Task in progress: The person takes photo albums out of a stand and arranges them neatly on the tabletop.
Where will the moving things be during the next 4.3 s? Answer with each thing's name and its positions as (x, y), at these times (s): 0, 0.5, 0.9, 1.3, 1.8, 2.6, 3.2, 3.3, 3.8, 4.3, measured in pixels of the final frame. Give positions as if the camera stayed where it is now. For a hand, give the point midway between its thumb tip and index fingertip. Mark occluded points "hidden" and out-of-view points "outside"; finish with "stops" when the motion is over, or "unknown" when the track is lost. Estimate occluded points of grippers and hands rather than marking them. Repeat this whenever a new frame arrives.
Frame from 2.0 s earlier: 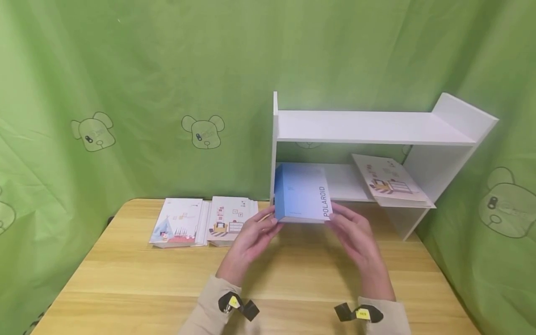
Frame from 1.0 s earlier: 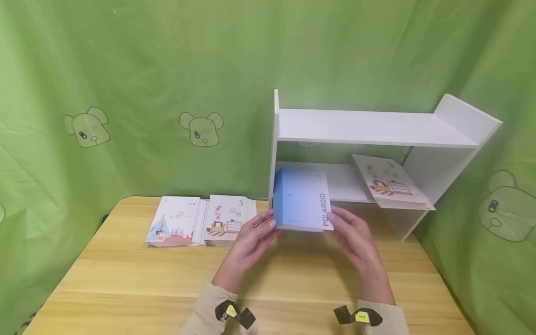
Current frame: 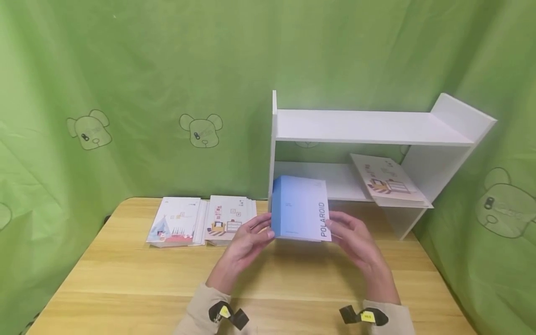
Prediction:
blue Polaroid photo album: (301, 208) (300, 214) (300, 217) (300, 220) (299, 223) (287, 225) (278, 225) (275, 225) (268, 227) (259, 229)
left hand: (285, 224) (284, 229) (284, 231) (285, 234) (283, 235) (272, 234) (263, 235) (261, 235) (253, 236) (245, 239)
right hand: (337, 218) (336, 225) (337, 229) (339, 233) (337, 235) (324, 236) (314, 236) (312, 236) (304, 236) (296, 239)

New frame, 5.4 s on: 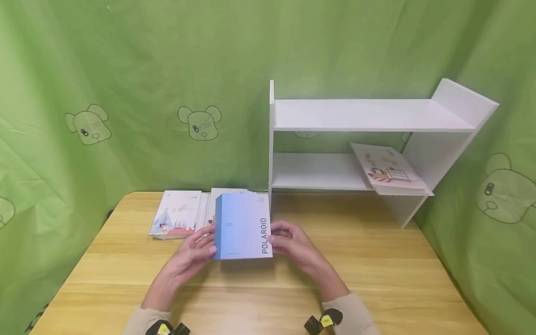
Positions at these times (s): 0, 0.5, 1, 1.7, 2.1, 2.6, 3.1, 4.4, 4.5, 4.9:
blue Polaroid photo album: (243, 226) (233, 228) (221, 231) (206, 240) (201, 242) (193, 249) (185, 253) (172, 259) stops
left hand: (231, 235) (221, 238) (209, 239) (196, 245) (189, 248) (182, 255) (174, 260) (159, 266) stops
right hand: (280, 234) (271, 235) (259, 239) (244, 245) (238, 248) (230, 253) (222, 258) (208, 265) stops

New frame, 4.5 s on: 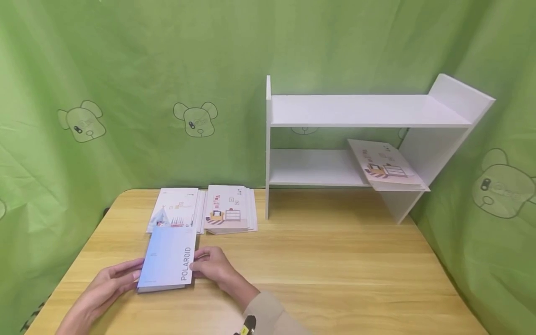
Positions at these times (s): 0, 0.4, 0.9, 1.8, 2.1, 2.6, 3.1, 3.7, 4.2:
left hand: (156, 264) (157, 267) (157, 269) (160, 258) (162, 250) (169, 234) (181, 228) (191, 221) (200, 219)
right hand: (205, 263) (205, 263) (206, 263) (209, 261) (213, 257) (225, 243) (240, 233) (258, 225) (271, 221)

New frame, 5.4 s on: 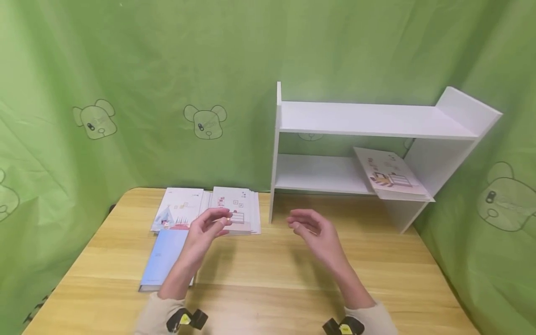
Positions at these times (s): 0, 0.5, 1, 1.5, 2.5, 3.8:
left hand: (241, 215) (254, 215) (270, 218) (290, 212) (325, 209) (367, 198)
right hand: (305, 218) (318, 218) (329, 222) (348, 218) (380, 217) (432, 207)

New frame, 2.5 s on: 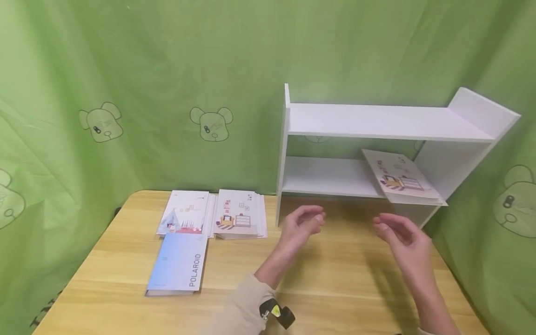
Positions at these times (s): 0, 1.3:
left hand: (335, 212) (377, 202)
right hand: (391, 221) (445, 211)

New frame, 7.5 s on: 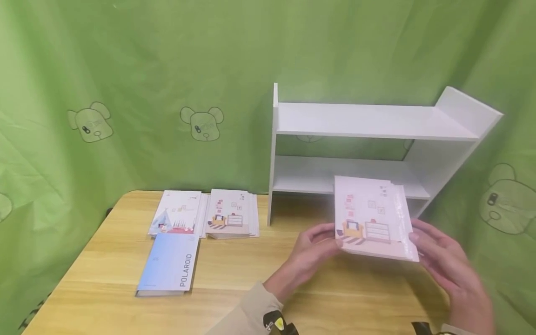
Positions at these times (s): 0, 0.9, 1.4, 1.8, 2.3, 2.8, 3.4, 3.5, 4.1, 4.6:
white photo album with yellow armchair illustration: (374, 218) (366, 226) (359, 233) (352, 235) (342, 240) (330, 240) (318, 241) (317, 241) (301, 247) (290, 249)
left hand: (352, 234) (342, 229) (336, 228) (329, 231) (319, 237) (309, 238) (298, 239) (296, 240) (282, 246) (272, 246)
right hand: (420, 229) (412, 234) (405, 241) unknown

